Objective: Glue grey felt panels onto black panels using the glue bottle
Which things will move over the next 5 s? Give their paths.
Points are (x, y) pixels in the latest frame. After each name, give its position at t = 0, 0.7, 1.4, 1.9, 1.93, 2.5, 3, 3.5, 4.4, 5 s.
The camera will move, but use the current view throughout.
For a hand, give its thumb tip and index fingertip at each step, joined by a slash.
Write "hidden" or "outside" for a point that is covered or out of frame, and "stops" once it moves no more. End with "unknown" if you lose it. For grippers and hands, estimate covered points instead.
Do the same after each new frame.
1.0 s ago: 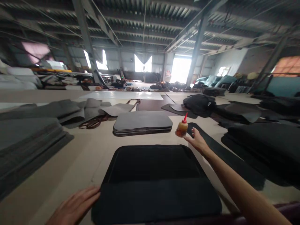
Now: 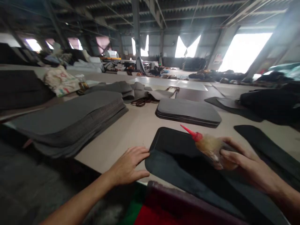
glue bottle with red nozzle: hidden (174, 164) (168, 164) (164, 163) (164, 162) (166, 162) (162, 160) (166, 160) (164, 161) (167, 160)

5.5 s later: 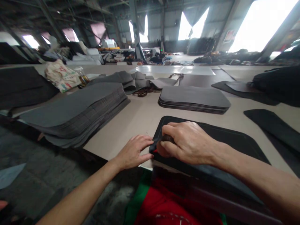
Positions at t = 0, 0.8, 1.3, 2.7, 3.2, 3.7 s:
glue bottle with red nozzle: (164, 146) (183, 148) (198, 152) outside outside outside
left hand: (153, 156)/(156, 144) (153, 156)/(155, 143) (153, 155)/(155, 143) (151, 153)/(152, 141) (150, 153)/(152, 142) (147, 153)/(152, 141)
right hand: (167, 140)/(170, 142) (184, 142)/(190, 145) (196, 144)/(203, 148) outside unknown

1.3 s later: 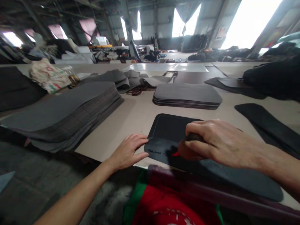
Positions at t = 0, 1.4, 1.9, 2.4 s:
glue bottle with red nozzle: (189, 148) outside outside outside
right hand: (187, 140)/(194, 144) outside unknown

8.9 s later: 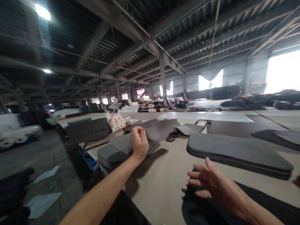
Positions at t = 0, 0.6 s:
grey felt panel: (146, 134) (173, 181)
left hand: (142, 129)/(143, 131) (181, 217)/(172, 219)

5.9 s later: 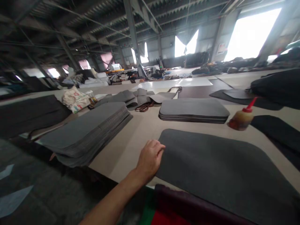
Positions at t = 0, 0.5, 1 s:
grey felt panel: (218, 166) (215, 168) (211, 167)
left hand: (162, 151)/(166, 150) (174, 154)/(170, 145) (190, 155)/(183, 140)

